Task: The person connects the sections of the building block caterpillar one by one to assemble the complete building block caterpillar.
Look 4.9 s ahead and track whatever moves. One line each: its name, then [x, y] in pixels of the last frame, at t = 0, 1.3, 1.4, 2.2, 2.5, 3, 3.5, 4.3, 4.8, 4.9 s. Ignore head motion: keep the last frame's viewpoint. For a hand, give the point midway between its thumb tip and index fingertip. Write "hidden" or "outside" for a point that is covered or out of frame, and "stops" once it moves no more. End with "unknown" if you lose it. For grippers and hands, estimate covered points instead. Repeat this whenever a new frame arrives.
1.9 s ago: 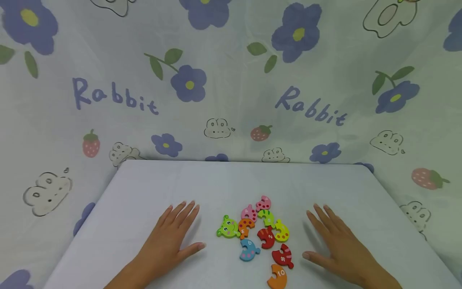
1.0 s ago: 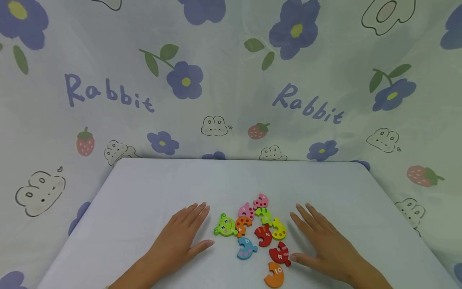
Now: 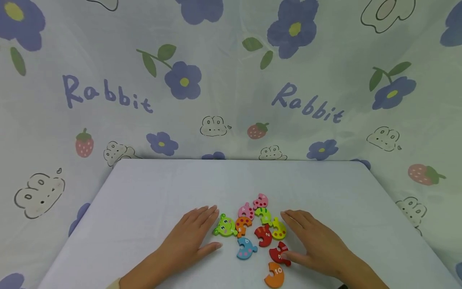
green caterpillar head block: [226, 226] [227, 228] [226, 227] [218, 226] [217, 226] [217, 226] [217, 226] [216, 226] [211, 226] [211, 227]
left hand: [215, 231] [219, 232] [218, 232] [211, 232] [210, 231] [211, 231] [210, 231] [210, 231] [205, 231] [204, 231]
right hand: [277, 239] [263, 240] [263, 240] [262, 241] [260, 243] stops

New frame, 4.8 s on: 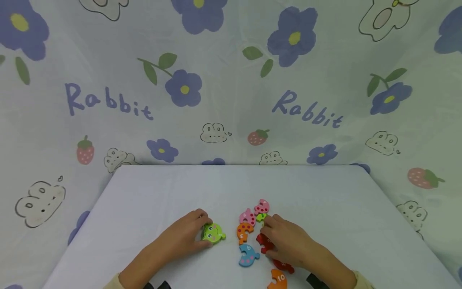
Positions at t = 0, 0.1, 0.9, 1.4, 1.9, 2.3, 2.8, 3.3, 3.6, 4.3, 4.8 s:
green caterpillar head block: [213, 234] [213, 234] [200, 230] [190, 229] [182, 229] stops
red number 2 block: [266, 242] [266, 242] [266, 242] [266, 242] [266, 242] [266, 242] [266, 243] [265, 242] [265, 241] [261, 234] [256, 233]
left hand: [206, 238] [206, 238] [192, 235] [182, 235] [174, 232] stops
right hand: [260, 251] [261, 252] [261, 252] [261, 252] [261, 252] [261, 252] [261, 252] [260, 252] [260, 250] [256, 242] [251, 240]

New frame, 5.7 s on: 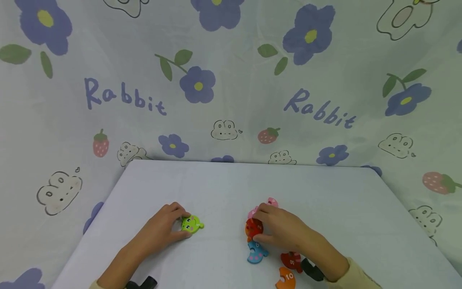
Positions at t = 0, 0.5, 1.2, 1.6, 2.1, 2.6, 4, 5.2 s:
red number 2 block: [255, 227] [252, 224] [245, 222] [239, 222] [230, 222] [221, 222] [208, 222] [205, 223]
right hand: [250, 234] [245, 230] [237, 227] [232, 227] [223, 227] [214, 228] [200, 228] [198, 229]

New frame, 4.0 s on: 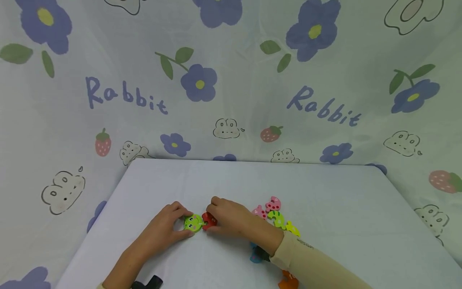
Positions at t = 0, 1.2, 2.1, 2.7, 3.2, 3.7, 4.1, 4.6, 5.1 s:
right hand: [203, 227] [201, 228] [212, 227] [216, 228] [223, 224] [235, 226] [241, 230] [246, 236] [246, 237]

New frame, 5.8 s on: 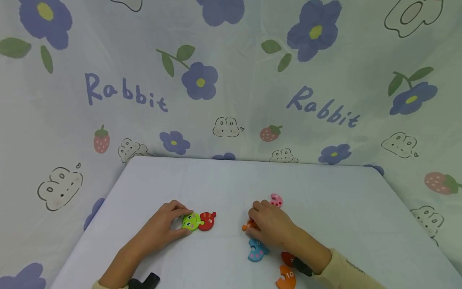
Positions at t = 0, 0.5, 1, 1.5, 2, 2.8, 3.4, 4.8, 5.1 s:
orange block with red dots: [252, 226] [256, 223] [260, 225] [261, 226] [261, 226] [262, 224] [261, 220] [237, 210] [232, 211]
right hand: [245, 230] [250, 226] [254, 228] [256, 234] [257, 233] [257, 232] [256, 228] [233, 218] [227, 219]

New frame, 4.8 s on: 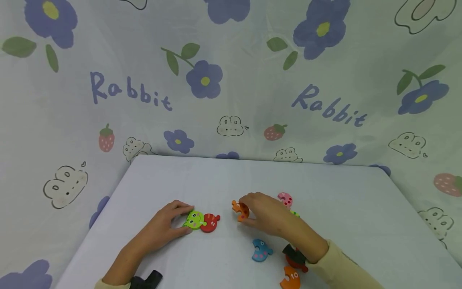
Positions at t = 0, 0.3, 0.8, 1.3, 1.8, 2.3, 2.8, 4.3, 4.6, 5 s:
orange block with red dots: [242, 210] [237, 211] [228, 212] [221, 213] stops
right hand: [237, 217] [231, 218] [221, 219] [215, 220] [214, 221] [214, 221] [214, 222] [243, 219] [250, 216] [260, 216]

